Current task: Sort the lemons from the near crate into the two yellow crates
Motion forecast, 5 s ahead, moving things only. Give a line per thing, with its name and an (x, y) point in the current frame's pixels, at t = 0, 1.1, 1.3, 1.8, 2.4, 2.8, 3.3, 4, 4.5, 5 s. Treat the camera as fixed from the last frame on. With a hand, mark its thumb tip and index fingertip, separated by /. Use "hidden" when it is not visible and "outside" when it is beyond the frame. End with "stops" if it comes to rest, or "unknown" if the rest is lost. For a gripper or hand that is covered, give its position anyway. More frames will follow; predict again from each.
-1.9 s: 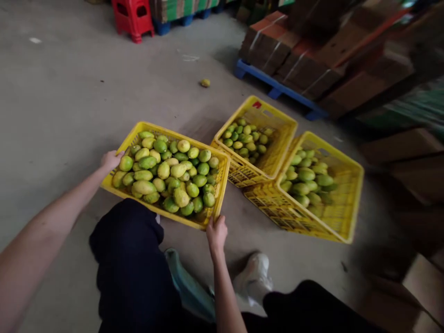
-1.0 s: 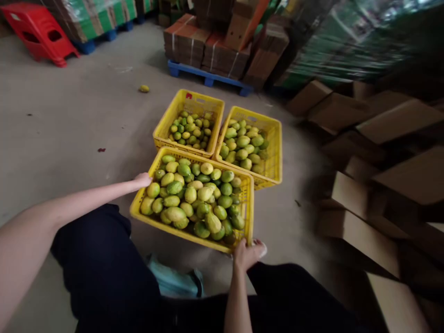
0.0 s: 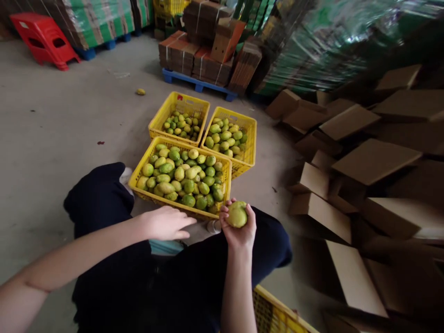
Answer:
large yellow-green lemon: (237, 216) (215, 196) (220, 195) (217, 157) (212, 150) (210, 149) (209, 155) (211, 155) (207, 162) (217, 155)
light green oval lemon: hidden (194, 188) (193, 186) (193, 153) (194, 142) (193, 145) (189, 144) (188, 151) (186, 153) (188, 145)
left hand: (186, 228)/(193, 218) (190, 191)/(197, 181) (198, 191)/(196, 185) (194, 162)/(198, 151) (199, 152)/(195, 137) (195, 140)/(197, 143) (181, 130)/(196, 137) (187, 141)/(195, 140) (188, 139)/(189, 142) (187, 136)/(193, 134)
right hand: (245, 203)/(235, 200) (214, 197)/(218, 186) (218, 194)/(222, 186) (212, 163)/(217, 148) (206, 157)/(215, 144) (212, 144)/(206, 149) (213, 145)/(207, 148) (220, 143)/(211, 145) (212, 147)/(207, 152) (223, 146)/(216, 145)

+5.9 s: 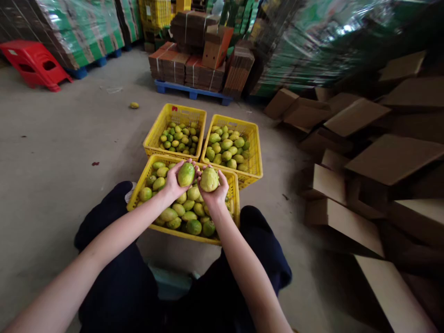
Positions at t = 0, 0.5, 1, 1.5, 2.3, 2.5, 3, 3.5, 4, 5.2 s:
large yellow-green lemon: (210, 179) (208, 173) (211, 166) (210, 164) (199, 167) (201, 173) (206, 172) (211, 177) (221, 179) hidden
light green oval lemon: (186, 174) (186, 169) (192, 162) (190, 161) (183, 159) (187, 162) (188, 168) (181, 168) (184, 174) hidden
left hand: (185, 161)/(189, 158) (183, 163)/(191, 159) (201, 173)/(194, 151) (194, 171)/(190, 150) (188, 156)/(187, 154) (186, 151)/(193, 157) (189, 157)/(195, 157) (180, 153)/(192, 159) (185, 165)/(195, 164) (145, 182)/(148, 174)
right hand: (217, 170)/(211, 166) (215, 167)/(211, 166) (203, 174)/(214, 157) (204, 175)/(216, 160) (210, 170)/(205, 166) (205, 174)/(200, 170) (204, 176)/(210, 165) (218, 169)/(210, 169) (230, 170)/(221, 164) unknown

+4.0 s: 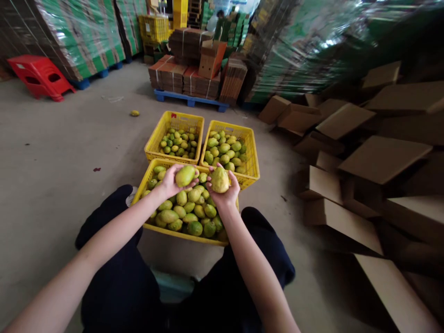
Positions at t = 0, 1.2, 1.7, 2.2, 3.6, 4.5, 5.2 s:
bumpy dark green lemon: hidden hidden (226, 216) (226, 216) (196, 182) (245, 180) (224, 176)
left hand: (185, 168)/(195, 166) (146, 185)/(149, 177) (161, 195)/(159, 188) (174, 197)/(175, 191) (194, 197)/(195, 166) (166, 227)/(172, 213) (178, 210)/(179, 206)

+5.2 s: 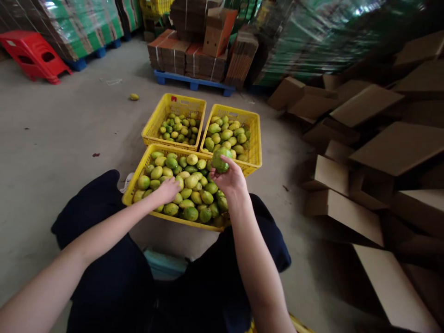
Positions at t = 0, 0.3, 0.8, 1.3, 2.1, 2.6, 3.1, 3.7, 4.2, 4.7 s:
bumpy dark green lemon: (221, 160) (222, 164) (222, 157) (206, 151) (218, 152) (210, 158) (210, 158) (204, 166) (206, 168) (202, 165)
smooth pale yellow lemon: hidden hidden hidden (176, 197) (178, 144) (186, 152) (191, 153) (171, 158) (176, 163) (174, 161)
left hand: (174, 195)/(176, 191) (179, 201)/(184, 202) (182, 201)/(185, 202) (181, 201)/(184, 195) (169, 140)/(183, 133) (189, 166)/(188, 142) (192, 164)/(192, 141) (172, 137)/(180, 151) (173, 145)/(177, 152) (168, 145)/(175, 146)
right hand: (219, 155)/(221, 156) (221, 158)/(223, 159) (217, 164)/(222, 153) (215, 145)/(203, 152) (213, 161)/(221, 143) (194, 166)/(208, 148) (197, 165)/(209, 147) (212, 152)/(203, 154) (211, 154)/(207, 156) (211, 155)/(204, 154)

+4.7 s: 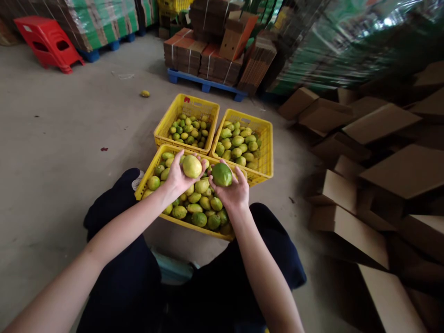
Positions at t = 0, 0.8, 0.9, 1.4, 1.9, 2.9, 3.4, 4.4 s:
bumpy dark green lemon: (222, 175) (235, 172) (231, 174) (231, 167) (227, 172) (227, 167) (224, 171) (224, 175)
smooth pale yellow lemon: (191, 166) (208, 166) (207, 165) (205, 156) (201, 158) (203, 160) (203, 164) (197, 166)
left hand: (188, 150)/(193, 152) (217, 184)/(209, 153) (215, 184)/(208, 154) (205, 154)/(207, 144) (208, 161)/(206, 154) (206, 158)/(208, 156) (206, 156)/(205, 160) (197, 152)/(200, 166)
right hand: (232, 165)/(224, 163) (221, 186)/(243, 161) (219, 187)/(243, 164) (229, 181)/(240, 162) (218, 179)/(230, 160) (236, 169)/(228, 165) (236, 169)/(227, 165) (233, 167)/(219, 169)

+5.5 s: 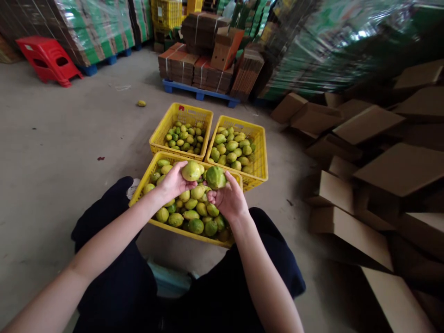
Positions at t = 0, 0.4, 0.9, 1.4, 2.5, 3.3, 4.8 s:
bumpy dark green lemon: (216, 178) (223, 173) (217, 171) (207, 169) (210, 181) (216, 176) (220, 187)
smooth pale yellow lemon: (192, 171) (197, 167) (198, 162) (191, 165) (192, 173) (195, 169) (180, 175)
left hand: (188, 161)/(200, 164) (204, 176)/(195, 159) (198, 172)/(196, 153) (195, 166)/(193, 161) (199, 174)/(193, 171) (199, 181)/(193, 164) (178, 167)/(185, 157)
right hand: (224, 170)/(209, 176) (212, 178)/(229, 168) (209, 182)/(225, 164) (210, 176)/(216, 164) (217, 169)/(208, 175) (211, 181)/(217, 169) (231, 173)/(222, 171)

